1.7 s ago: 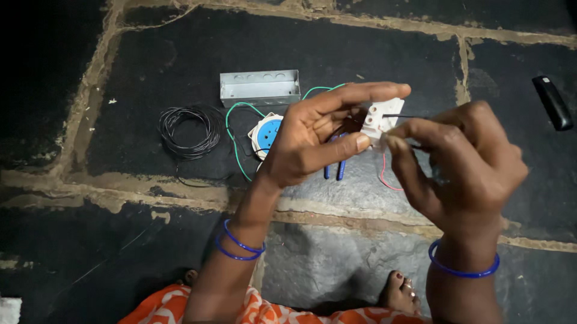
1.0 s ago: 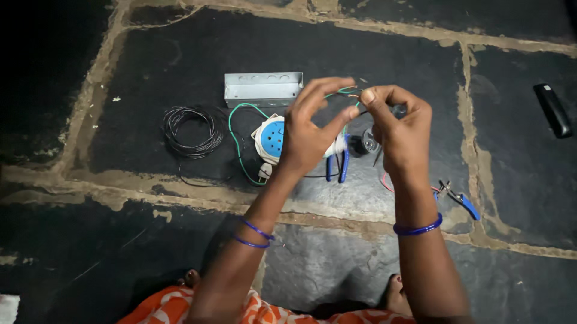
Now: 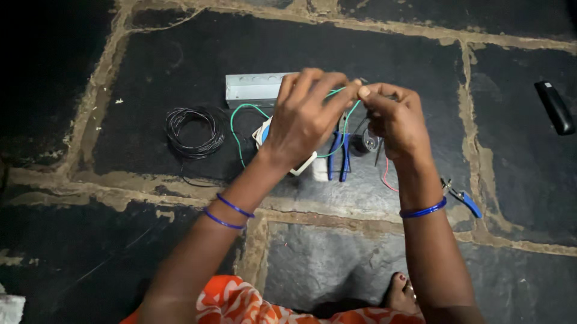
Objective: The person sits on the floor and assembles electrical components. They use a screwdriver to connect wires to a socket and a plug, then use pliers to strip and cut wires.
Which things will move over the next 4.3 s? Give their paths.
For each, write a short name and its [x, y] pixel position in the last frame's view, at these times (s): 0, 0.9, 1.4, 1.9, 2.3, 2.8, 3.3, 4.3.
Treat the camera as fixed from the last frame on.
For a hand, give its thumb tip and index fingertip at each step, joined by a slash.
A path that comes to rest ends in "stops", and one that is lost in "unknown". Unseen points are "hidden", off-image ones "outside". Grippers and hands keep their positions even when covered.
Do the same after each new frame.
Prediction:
white electrical switch: [321, 169] [294, 168] [294, 168] hidden hidden hidden hidden hidden
clear blue tester screwdriver: [380, 144] [381, 144] [382, 147] [387, 110] [378, 144] [377, 141] [386, 107] [383, 107]
left hand: [343, 102]/[350, 85] [341, 98]/[344, 82] [346, 108]/[343, 102] [337, 85]/[338, 99] [348, 98]/[344, 93] [336, 85]/[339, 99] [343, 97]/[338, 98] [340, 98]/[337, 102]
right hand: [365, 89]/[363, 100] [367, 89]/[363, 94] [361, 96]/[359, 105] [357, 91]/[359, 91] [361, 93]/[359, 98] [363, 89]/[360, 93] [355, 95]/[355, 95] [352, 93]/[352, 95]

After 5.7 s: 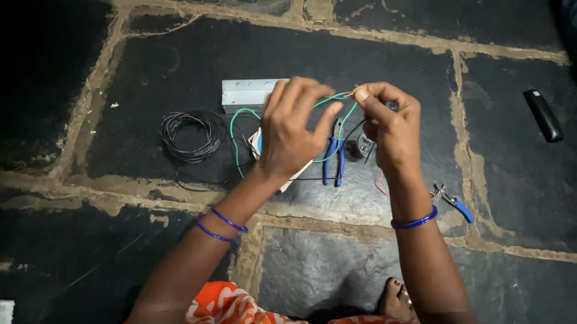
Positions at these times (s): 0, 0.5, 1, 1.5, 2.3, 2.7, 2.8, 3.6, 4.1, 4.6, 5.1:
white electrical switch: hidden hidden hidden hidden [303, 149] [304, 133] [313, 131] [334, 154] [359, 146] [364, 161] [380, 125]
short black wire: [353, 129] [352, 130] [348, 130] [364, 135] [390, 155] [424, 115] [424, 114] [405, 149] [423, 133] [409, 134] [438, 71]
clear blue tester screwdriver: [372, 147] [370, 149] [364, 150] [368, 129] [414, 100] [432, 91] [437, 89] [477, 69] [472, 82] [423, 90] [471, 102]
left hand: [333, 106]/[329, 95] [337, 104]/[334, 100] [330, 95]/[331, 94] [293, 186]/[283, 165] [306, 153]/[302, 143] [308, 141]/[299, 127] [312, 138]/[307, 129] [328, 165]/[330, 157] [350, 162]/[359, 128] [364, 180]/[367, 141] [383, 151]/[379, 99]
right hand: [361, 94]/[358, 99] [353, 98]/[352, 102] [356, 93]/[353, 98] [374, 64]/[370, 70] [454, 33]/[449, 37] [522, 23]/[514, 30] [509, 26]/[501, 32] [487, 28]/[477, 38] [486, 40]/[480, 47] [471, 24]/[457, 25] [525, 30]/[516, 38]

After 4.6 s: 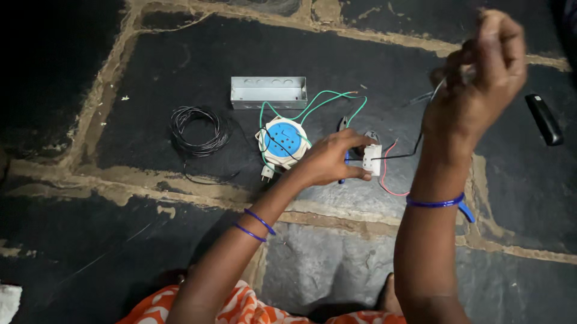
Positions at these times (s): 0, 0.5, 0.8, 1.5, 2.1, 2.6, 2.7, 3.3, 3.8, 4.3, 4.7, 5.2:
white electrical switch: [371, 159] [392, 123] [414, 94] [398, 121] [402, 128] [407, 144] [408, 144] [411, 146] [414, 146] [411, 147] stops
short black wire: [421, 133] [453, 72] [472, 46] [457, 68] [462, 77] [481, 89] [482, 89] [483, 91] [486, 91] [493, 92] [494, 92] [493, 101]
clear blue tester screwdriver: [437, 90] [485, 104] [485, 123] [492, 148] [487, 163] [498, 198] [497, 199] [490, 200] [490, 202] [512, 214] [492, 214] [482, 220]
left hand: [371, 178]/[376, 140] [394, 149]/[393, 97] [419, 124]/[408, 63] [404, 160]/[416, 83] [406, 172]/[422, 92] [405, 188]/[431, 109] [406, 188]/[432, 111] [409, 191]/[434, 113] [414, 188]/[439, 110] [409, 184]/[435, 109] [406, 181]/[433, 111] [405, 163]/[438, 116]
right hand: [490, 26]/[476, 27] [545, 34]/[534, 43] [526, 74]/[520, 82] [430, 131]/[443, 116] [424, 144]/[432, 129] [429, 161]/[444, 147] [426, 164]/[441, 149] [423, 164]/[437, 145] [421, 165]/[439, 145] [432, 167]/[451, 155] [421, 167]/[442, 152] [413, 168]/[436, 153]

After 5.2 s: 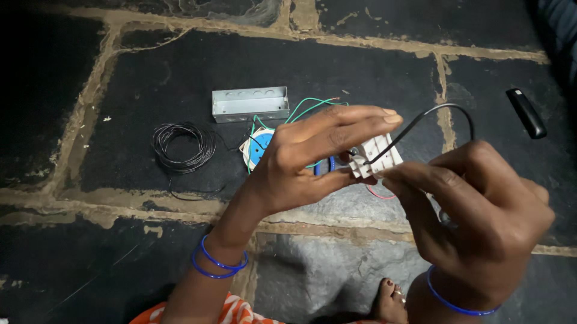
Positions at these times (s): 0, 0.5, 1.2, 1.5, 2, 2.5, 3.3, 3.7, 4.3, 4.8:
white electrical switch: [375, 157] [370, 151] [371, 152] [369, 151] [368, 149] [366, 131] [342, 116] [350, 106] [345, 113] [340, 119]
short black wire: [444, 105] [439, 101] [434, 100] [427, 99] [418, 97] [417, 81] [367, 88] [369, 83] [359, 87] [355, 101]
clear blue tester screwdriver: [446, 218] [441, 209] [444, 203] [442, 196] [432, 189] [449, 174] [400, 143] [397, 135] [400, 123] [394, 125]
left hand: [373, 169]/[392, 124] [382, 192]/[388, 113] [382, 195]/[386, 109] [382, 194]/[382, 110] [378, 184]/[379, 110] [380, 167]/[354, 115] [352, 119]/[337, 106] [342, 126]/[337, 89] [354, 128]/[341, 96] [351, 134]/[347, 105]
right hand: [381, 173]/[399, 157] [385, 164]/[400, 156] [383, 160]/[399, 149] [383, 154]/[397, 146] [378, 155]/[388, 147] [388, 141]/[393, 130] [356, 136]/[359, 112] [366, 119]/[366, 98] [367, 107]/[367, 104] [358, 114]/[358, 114]

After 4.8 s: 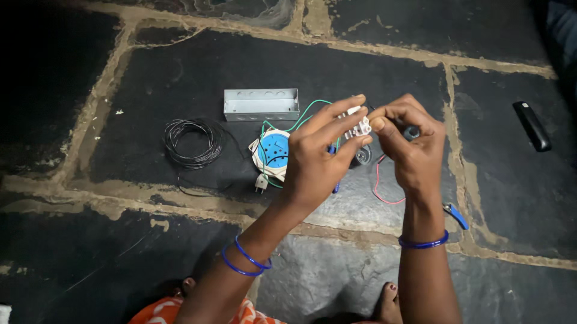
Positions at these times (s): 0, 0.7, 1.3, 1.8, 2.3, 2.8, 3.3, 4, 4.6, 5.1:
white electrical switch: [357, 124] [346, 119] [348, 125] [350, 127] [353, 128] [353, 130] [351, 130] [351, 131] [347, 127] [351, 130]
short black wire: [371, 107] [380, 114] [383, 120] [385, 121] [388, 124] [389, 136] stops
clear blue tester screwdriver: [409, 132] [404, 151] [470, 114] [427, 122] [427, 122] [411, 130] [407, 129] [416, 128] [409, 119] [412, 122]
left hand: [367, 139]/[365, 111] [356, 131]/[354, 105] [357, 136]/[358, 113] [360, 138]/[360, 116] [363, 140]/[363, 118] [362, 142]/[362, 120] [361, 142]/[360, 119] [360, 141]/[360, 119] [359, 138]/[357, 115] [361, 140]/[361, 119]
right hand: [374, 120]/[373, 120] [418, 126]/[410, 107] [475, 108]/[496, 91] [446, 115]/[478, 109] [445, 116]/[478, 109] [419, 129]/[449, 123] [410, 126]/[441, 120] [404, 120]/[463, 101] [417, 116]/[434, 100] [421, 111]/[458, 114]

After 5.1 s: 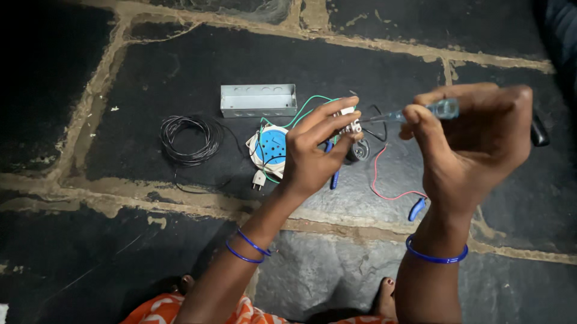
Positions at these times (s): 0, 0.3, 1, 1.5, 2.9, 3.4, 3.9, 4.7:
clear blue tester screwdriver: [410, 113] [453, 108] [427, 121] [421, 122] [412, 121] [411, 122] [400, 106] [414, 102]
right hand: [419, 103]/[457, 105] [480, 94]/[493, 90] [456, 103]/[473, 117] [444, 104]/[462, 114] [429, 116]/[453, 116] [420, 120]/[441, 113] [401, 101]/[422, 89] [428, 101]/[463, 84]

